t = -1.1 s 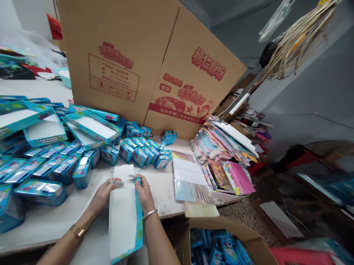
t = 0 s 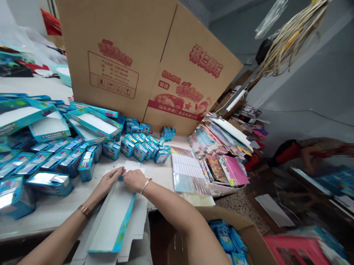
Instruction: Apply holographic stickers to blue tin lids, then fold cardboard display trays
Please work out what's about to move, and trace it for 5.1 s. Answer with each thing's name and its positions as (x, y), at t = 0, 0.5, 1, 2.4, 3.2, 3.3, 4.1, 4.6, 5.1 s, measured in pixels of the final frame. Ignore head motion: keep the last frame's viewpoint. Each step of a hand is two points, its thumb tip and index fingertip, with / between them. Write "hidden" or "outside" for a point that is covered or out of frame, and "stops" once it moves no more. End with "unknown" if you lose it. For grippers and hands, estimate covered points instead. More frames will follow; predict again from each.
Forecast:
blue cardboard display tray: (113, 215) (105, 214) (109, 209) hidden outside stops
blue cardboard display tray: (134, 225) (134, 225) (134, 225) (114, 216) (117, 201) (118, 198) (123, 204) (122, 209) (99, 216)
left hand: (123, 171)/(125, 169) (114, 193)/(126, 181) (100, 200)/(103, 199) unknown
right hand: (127, 182)/(125, 179) (135, 185)/(136, 184) (126, 192)/(126, 189) (135, 190)/(145, 174) (147, 178)/(153, 175) (148, 178)/(150, 171) (143, 169)/(139, 172) (130, 166)/(131, 170) (128, 177)/(127, 178)

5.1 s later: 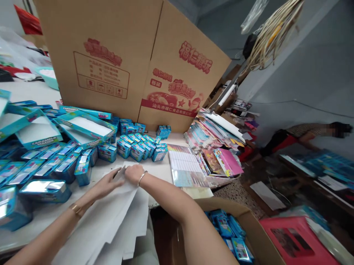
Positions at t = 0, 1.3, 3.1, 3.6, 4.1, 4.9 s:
blue cardboard display tray: (102, 217) (120, 214) (117, 205) (116, 207) (114, 215) outside
blue cardboard display tray: (133, 228) (133, 228) (133, 228) (133, 228) (133, 228) (117, 198)
left hand: (124, 178)/(125, 171) (114, 188)/(122, 187) (115, 193)/(126, 183) (99, 202)/(107, 192) (98, 199)/(101, 204) (56, 172)/(53, 149)
right hand: (128, 177)/(127, 178) (120, 193)/(116, 186) (143, 186)/(142, 180) (130, 188)/(131, 184) (133, 189)/(132, 188) (134, 193)/(142, 178)

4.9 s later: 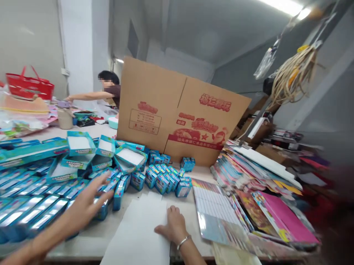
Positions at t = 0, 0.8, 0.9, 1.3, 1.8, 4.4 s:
blue cardboard display tray: (141, 232) (145, 227) (143, 227) (153, 240) (139, 257) (135, 252)
left hand: (112, 189)/(113, 171) (136, 196)/(146, 191) (136, 194)/(147, 189) (151, 199)/(151, 195) (148, 200)/(150, 198) unknown
right hand: (157, 230)/(166, 213) (172, 206)/(172, 195) (170, 206)/(170, 197) (167, 198)/(167, 202) (158, 196)/(154, 199) (145, 232)/(148, 224)

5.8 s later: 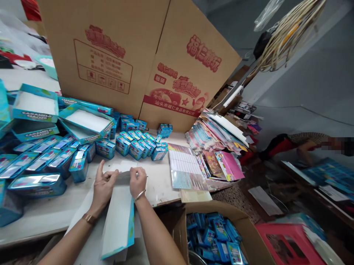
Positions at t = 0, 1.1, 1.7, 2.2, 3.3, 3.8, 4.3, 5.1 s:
blue cardboard display tray: (119, 213) (105, 209) (107, 210) (109, 207) outside stops
blue cardboard display tray: (88, 239) (88, 239) (88, 239) (88, 239) (109, 212) (113, 212) (121, 214) (115, 226)
left hand: (118, 169)/(109, 161) (99, 196)/(116, 179) (96, 199)/(102, 200) (87, 221)/(90, 224) (91, 195)/(85, 174) (96, 178)/(107, 160) unknown

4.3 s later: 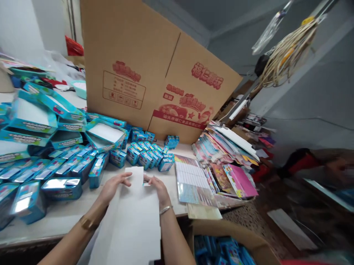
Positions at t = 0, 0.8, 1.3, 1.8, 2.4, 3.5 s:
blue cardboard display tray: (132, 219) (123, 235) (119, 232) (98, 237) (115, 218) (132, 207)
right hand: (153, 176)/(149, 185) (127, 189)/(128, 186) (132, 189)/(132, 187) (134, 193)/(136, 189) (142, 188)/(142, 185) (142, 190)/(141, 172)

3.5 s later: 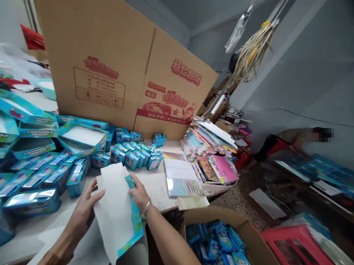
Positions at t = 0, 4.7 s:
blue cardboard display tray: (119, 210) (97, 220)
left hand: (102, 187)/(100, 176) (90, 207)/(96, 206)
right hand: (129, 192)/(127, 173) (119, 197)/(119, 193)

